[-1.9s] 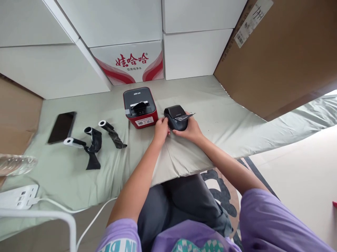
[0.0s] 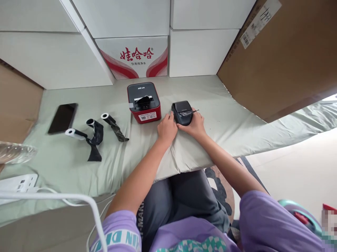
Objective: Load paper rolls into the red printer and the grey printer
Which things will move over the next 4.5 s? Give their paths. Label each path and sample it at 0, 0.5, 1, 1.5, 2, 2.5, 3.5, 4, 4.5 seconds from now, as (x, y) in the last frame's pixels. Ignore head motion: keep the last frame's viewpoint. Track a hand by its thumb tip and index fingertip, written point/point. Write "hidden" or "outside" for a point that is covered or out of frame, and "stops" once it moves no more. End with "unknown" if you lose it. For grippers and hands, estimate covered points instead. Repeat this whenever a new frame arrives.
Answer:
left hand: (172, 122)/(173, 113) (172, 121)/(174, 112) (176, 115)/(175, 106) (180, 113)/(184, 106) (180, 113)/(182, 104) (181, 111)/(182, 106) (176, 94)/(179, 96) (168, 88)/(169, 89) (183, 106)/(185, 105)

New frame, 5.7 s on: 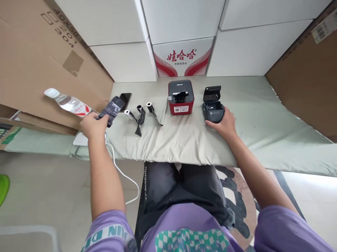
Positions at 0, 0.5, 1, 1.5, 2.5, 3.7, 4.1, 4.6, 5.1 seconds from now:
paper roll with wide black tail: (107, 114) (111, 119) (116, 127) (126, 128) stops
black-wrapped paper roll: (141, 112) (141, 112) (141, 112) (141, 112) (224, 102) (218, 108) (217, 105) hidden hidden
left hand: (108, 119)/(103, 119) (110, 122)/(107, 116) (113, 127)/(119, 117) (135, 109)/(140, 102) (219, 98)/(224, 91) (227, 107)/(223, 109) (218, 90)/(213, 85) (211, 102)/(213, 99) unknown
right hand: (206, 121)/(220, 107) (205, 121)/(220, 107) (206, 122)/(220, 107) (206, 121)/(220, 107) (206, 122)/(218, 107) (206, 121)/(219, 107) (206, 121)/(220, 107) (206, 121)/(219, 107) (228, 115)/(226, 104)

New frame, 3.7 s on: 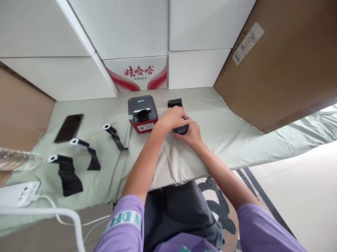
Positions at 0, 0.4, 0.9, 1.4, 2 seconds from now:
left hand: (189, 118)/(186, 120) (177, 103)/(174, 98) (174, 115)/(177, 111) unknown
right hand: (174, 133)/(183, 118) (174, 133)/(184, 117) (174, 134)/(183, 117) (192, 125)/(188, 114) (183, 116)/(178, 108)

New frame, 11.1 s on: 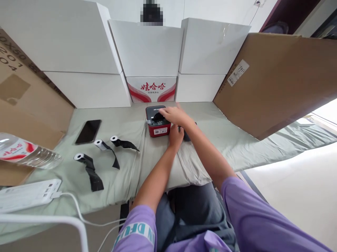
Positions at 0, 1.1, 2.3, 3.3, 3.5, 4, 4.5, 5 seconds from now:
grey portable printer: (187, 134) (188, 129) (188, 130) hidden hidden (187, 129) (187, 129) (181, 122)
white paper roll with black tail: (103, 146) (103, 146) (103, 146) (103, 146) (103, 146) (103, 146) (99, 140) (183, 124)
black-wrapped paper roll: hidden hidden (186, 127) (140, 115) (129, 122) (131, 130) stops
left hand: (181, 127)/(183, 125) (179, 135)/(181, 129) (179, 131)/(182, 128) unknown
right hand: (158, 109)/(161, 115) (199, 120)/(192, 121) (192, 123)/(187, 124) (145, 114)/(141, 111) (133, 121)/(128, 120) (115, 125)/(110, 124) (96, 136)/(91, 136) (181, 121)/(183, 118)

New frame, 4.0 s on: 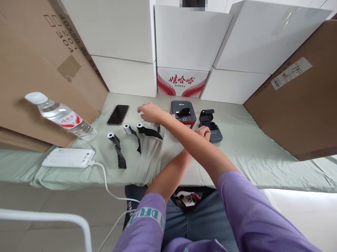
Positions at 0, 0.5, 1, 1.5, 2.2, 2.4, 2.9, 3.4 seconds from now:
grey portable printer: (212, 130) (212, 130) (206, 122) (208, 126) (208, 125) (207, 125) (209, 126) (212, 131)
white paper roll with black tail: (131, 131) (128, 125) (211, 125) (213, 130) (211, 129) (211, 129) (213, 130) hidden
left hand: (207, 133)/(209, 136) (207, 132)/(210, 135) (206, 131)/(211, 134) (205, 133)/(208, 134) (210, 137)/(213, 140) (212, 139)/(214, 141) (213, 141)/(216, 140) (208, 131)/(208, 135)
right hand: (143, 114)/(138, 112) (126, 121)/(122, 120) (211, 121)/(211, 118) (211, 126)/(206, 122) (210, 126)/(205, 121) (210, 126)/(205, 122) (214, 108)/(209, 105) (211, 126)/(210, 127)

